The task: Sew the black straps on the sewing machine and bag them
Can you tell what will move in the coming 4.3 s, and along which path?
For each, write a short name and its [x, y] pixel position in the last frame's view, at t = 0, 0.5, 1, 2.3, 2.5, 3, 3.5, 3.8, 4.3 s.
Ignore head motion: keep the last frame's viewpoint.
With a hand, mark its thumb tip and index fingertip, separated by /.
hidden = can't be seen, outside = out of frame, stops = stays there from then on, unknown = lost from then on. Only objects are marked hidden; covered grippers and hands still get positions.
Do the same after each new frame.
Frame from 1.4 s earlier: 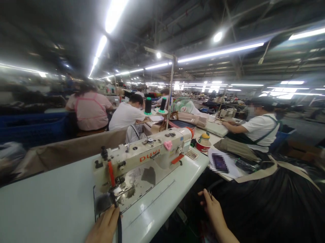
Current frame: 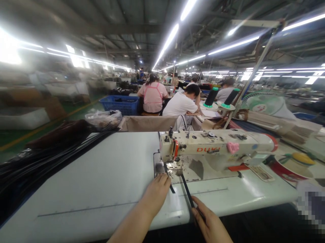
long black strap: [168, 177] [166, 169] [162, 164] hidden hidden hidden [147, 145] [139, 150] [125, 160]
long black strap: [189, 196] [187, 198] [187, 198] [169, 180] [168, 180] [167, 177] stops
small thread snips: [201, 214] [199, 214] [198, 214] [175, 197] [175, 194] [174, 191] [176, 189] [162, 184] [144, 179]
left hand: [164, 184]/[171, 179] [163, 184]/[170, 180] [162, 177]/[168, 174] [164, 157]/[165, 150] [162, 157]/[165, 151] [162, 155]/[164, 153] [150, 150]/[150, 155] [145, 160]/[142, 161] [133, 181]/[130, 181]
right hand: [193, 208]/[189, 196] [191, 208]/[186, 197] [190, 208]/[186, 197] [172, 193]/[169, 182] [172, 192]/[169, 183] [172, 189]/[169, 179] [173, 186]/[169, 183] [160, 182]/[157, 188] [145, 176]/[143, 188]

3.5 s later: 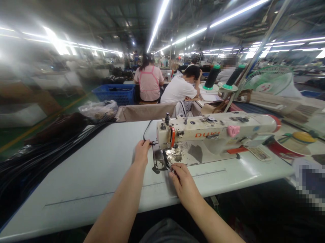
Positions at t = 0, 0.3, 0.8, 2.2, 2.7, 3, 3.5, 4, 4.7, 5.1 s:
long black strap: [145, 134] [136, 139] [122, 151] [80, 147] hidden hidden hidden hidden hidden hidden
long black strap: [167, 162] [166, 161] [166, 161] [165, 159] [163, 155] [164, 155] [165, 158] [166, 161] [168, 170] [166, 162]
small thread snips: [175, 173] [161, 170] [143, 167] hidden hidden hidden hidden [169, 183] [179, 179] [180, 178]
left hand: [148, 139]/[148, 143] [143, 149]/[141, 150] [132, 170]/[129, 169] [37, 178]/[41, 173] unknown
right hand: [171, 172]/[168, 169] [159, 168]/[157, 174] [144, 164]/[142, 175] [173, 177]/[169, 167] [172, 177]/[169, 167] [172, 177]/[169, 167] [172, 177]/[169, 167] [173, 180]/[170, 168] [176, 177]/[171, 173] [176, 176]/[172, 176]

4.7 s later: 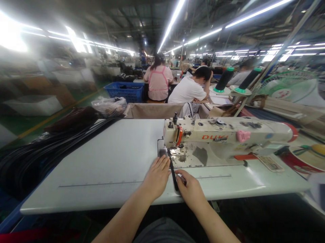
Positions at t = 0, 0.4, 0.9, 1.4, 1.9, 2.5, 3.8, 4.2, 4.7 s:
long black strap: [172, 169] [170, 161] [169, 154] [168, 152] [168, 151] [167, 149] [150, 139] [152, 141] [154, 150]
left hand: [169, 171]/[171, 160] [163, 170]/[171, 162] [164, 165]/[170, 158] [162, 162]/[170, 156] [161, 162]/[169, 155] [166, 146]/[170, 144] [164, 156]/[166, 155] [168, 160]/[168, 158] [173, 168]/[171, 164]
right hand: [179, 176]/[174, 173] [179, 176]/[175, 176] [179, 176]/[176, 177] [180, 177]/[176, 177] [180, 176]/[176, 177] [180, 175]/[178, 177] [182, 176]/[178, 178] stops

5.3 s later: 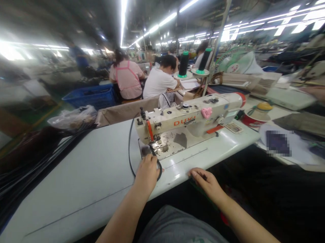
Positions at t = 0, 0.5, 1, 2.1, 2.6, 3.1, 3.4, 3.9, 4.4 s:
long black strap: [130, 159] [127, 166] [125, 153] [158, 166] [159, 167] [159, 169] [159, 170] [163, 173] [159, 161]
long black strap: hidden hidden hidden [244, 188] [258, 181] [277, 177] [276, 161] [215, 159] [182, 170]
small thread snips: [195, 177] [281, 181] [323, 192] [237, 188] [249, 183] [267, 178] [266, 171] hidden hidden
right hand: [193, 171]/[190, 176] [273, 170]/[269, 176] [299, 178]/[303, 185] [231, 178]/[234, 185] [244, 174]/[245, 179] [259, 167]/[251, 172] [257, 162]/[246, 166] [211, 167]/[208, 165] [184, 183]/[186, 184]

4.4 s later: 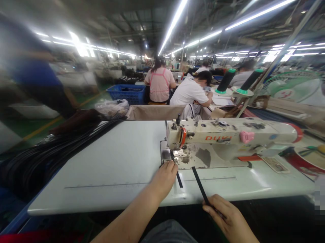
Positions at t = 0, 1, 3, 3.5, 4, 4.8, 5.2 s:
long black strap: [177, 171] [170, 154] hidden hidden [155, 132] [131, 149] [128, 150]
long black strap: [203, 190] [194, 183] [175, 166] stops
small thread snips: hidden hidden [181, 180] [181, 177] [186, 176] [152, 169] [147, 170]
left hand: [170, 171]/[177, 167] [172, 165]/[174, 160] [169, 142]/[170, 137] [167, 142]/[168, 139] [159, 138]/[158, 142] [140, 169]/[137, 168] [135, 175]/[132, 174]
right hand: [205, 206]/[205, 208] [196, 193]/[191, 186] [178, 178]/[176, 169] [179, 177]/[176, 167] [182, 175]/[181, 170] [153, 166]/[151, 176] [149, 166]/[148, 177]

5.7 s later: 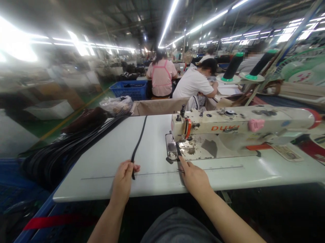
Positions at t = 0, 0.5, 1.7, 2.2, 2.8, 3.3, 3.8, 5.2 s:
long black strap: [138, 144] [120, 138] [77, 156] hidden hidden hidden hidden hidden
long black strap: [179, 153] [179, 153] [177, 148] [179, 151] [180, 153] [181, 156] [177, 146] [177, 143]
small thread snips: [181, 171] hidden hidden hidden [182, 176] [183, 176] [187, 178] [187, 178]
left hand: [132, 163]/[135, 166] [95, 162]/[97, 160] [31, 191]/[31, 194] [141, 162]/[145, 157] [174, 162]/[181, 156] [177, 162]/[180, 154] [177, 159]/[179, 151] [176, 139]/[179, 135]
right hand: [185, 169]/[181, 157] [185, 171]/[181, 160] [185, 169]/[181, 159] [187, 169]/[181, 159] [189, 173]/[181, 159] [188, 173]/[181, 161] [190, 175]/[184, 170] [190, 176]/[184, 171]

